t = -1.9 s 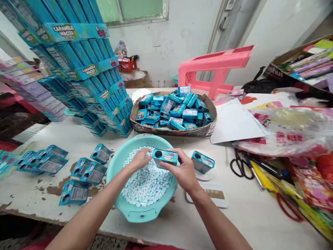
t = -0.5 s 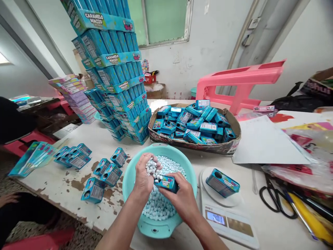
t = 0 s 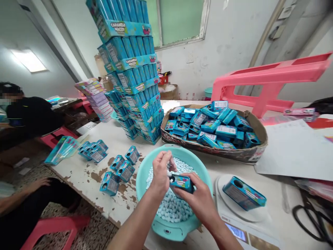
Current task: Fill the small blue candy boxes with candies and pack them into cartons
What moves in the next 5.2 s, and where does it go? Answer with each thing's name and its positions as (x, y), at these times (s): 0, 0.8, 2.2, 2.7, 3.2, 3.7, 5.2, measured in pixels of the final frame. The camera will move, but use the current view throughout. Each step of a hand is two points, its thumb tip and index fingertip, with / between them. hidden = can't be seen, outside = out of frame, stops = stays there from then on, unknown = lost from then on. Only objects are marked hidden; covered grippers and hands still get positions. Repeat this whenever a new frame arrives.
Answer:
small blue candy box: (243, 194) (243, 194) (243, 194) (242, 188) (183, 183) (210, 191) (253, 195)
small blue candy box: (181, 183) (182, 183) outside outside stops
left hand: (171, 153)/(171, 160) (178, 170)/(177, 171) (178, 192)/(175, 189) (158, 163)/(158, 169) (170, 151)/(171, 164) (178, 168)/(174, 170) (187, 195)/(185, 188)
right hand: (176, 186)/(178, 178) (177, 185)/(179, 176) outside (243, 189)/(249, 183) (181, 190)/(183, 178) (212, 198)/(213, 184) outside

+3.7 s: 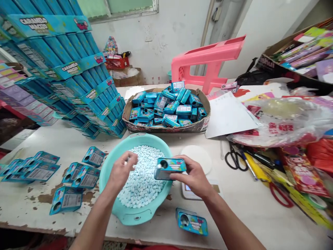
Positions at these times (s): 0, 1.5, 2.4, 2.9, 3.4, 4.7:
small blue candy box: (170, 168) (202, 158) stops
left hand: (138, 158)/(136, 161) (154, 178)/(153, 172) (197, 153)/(199, 155) (199, 152)/(204, 153) (172, 147)/(168, 149) unknown
right hand: (169, 175)/(170, 162) (240, 196)/(239, 191) (233, 189)/(230, 186) (236, 188)/(234, 185) (239, 192)/(238, 188) (239, 190)/(237, 187)

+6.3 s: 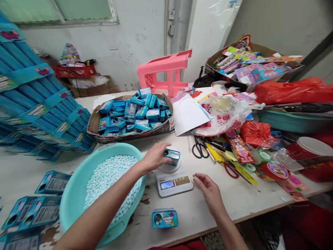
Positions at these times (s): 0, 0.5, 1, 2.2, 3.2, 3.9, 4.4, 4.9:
small blue candy box: (172, 157) (51, 188) (33, 243) stops
small blue candy box: (165, 219) (165, 219) (165, 219) (140, 190) (109, 191) (164, 154) (161, 158) (161, 158)
small blue candy box: hidden hidden hidden hidden hidden hidden (136, 124) (131, 152)
left hand: (171, 158)/(172, 149) (49, 198)/(35, 188) (35, 242)/(18, 241) (106, 182)/(105, 188) (89, 163)/(91, 172) (114, 197)/(108, 190) (124, 206)/(126, 189) unknown

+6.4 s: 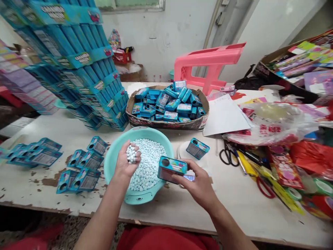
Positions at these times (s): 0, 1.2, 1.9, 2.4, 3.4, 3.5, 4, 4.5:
small blue candy box: (172, 170) (151, 158) (155, 159) (155, 152) (147, 159) (147, 159) (149, 157) (149, 157)
handful of pale blue candies: (132, 154) (140, 152) hidden hidden (134, 150) (134, 150) (135, 149) (140, 151)
left hand: (133, 141)/(133, 146) (138, 132)/(142, 139) (135, 129)/(139, 135) (153, 181)/(156, 168) (132, 136)/(132, 139) (132, 136)/(133, 139) (134, 133)/(134, 136) (138, 133)/(137, 136)
right hand: (174, 176)/(177, 165) (150, 162)/(151, 154) (157, 162)/(157, 153) (157, 154)/(159, 145) (147, 163)/(149, 155) (147, 163)/(148, 155) stops

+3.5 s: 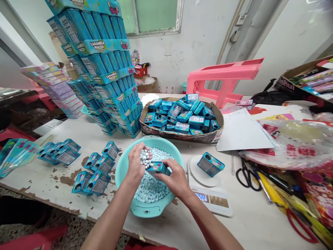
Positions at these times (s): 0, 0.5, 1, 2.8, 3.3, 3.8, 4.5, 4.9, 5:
small blue candy box: (210, 165) (210, 165) (210, 165) (210, 165) (210, 165) (211, 162) (171, 163) stops
small blue candy box: (157, 169) (159, 167) (159, 167) (195, 224) stops
left hand: (145, 144)/(145, 147) (147, 142)/(147, 144) (151, 142)/(150, 145) (156, 185)/(157, 185) (139, 157)/(143, 157) (154, 167)/(154, 167) (167, 157)/(170, 160) (164, 155)/(169, 158) (166, 153)/(169, 156)
right hand: (157, 172)/(159, 165) (159, 172)/(161, 163) (159, 171)/(161, 163) (201, 236)/(199, 219) (229, 212)/(225, 199) (211, 164)/(214, 158) (172, 168)/(171, 158) (171, 167)/(171, 156) (172, 166)/(171, 155)

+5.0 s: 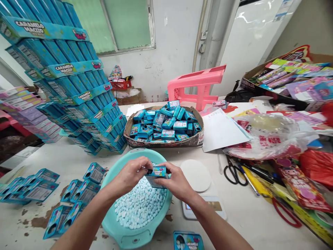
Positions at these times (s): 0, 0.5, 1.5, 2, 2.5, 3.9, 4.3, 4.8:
small blue candy box: (156, 175) (197, 168) stops
small blue candy box: hidden (148, 132) (151, 156) (195, 190) (167, 185) (146, 182) (146, 182) (148, 177)
left hand: (148, 169)/(152, 172) (149, 138)/(148, 130) (145, 163)/(143, 148) (142, 189)/(135, 180) (150, 205)/(151, 197) (133, 159)/(133, 166) (135, 156)/(136, 162) (136, 156)/(136, 161)
right hand: (156, 181)/(155, 169) (197, 168)/(198, 162) (190, 184)/(193, 169) (195, 189)/(198, 180) (167, 186)/(171, 173) (140, 189)/(142, 177) (142, 188)/(144, 176) (145, 182)/(147, 170)

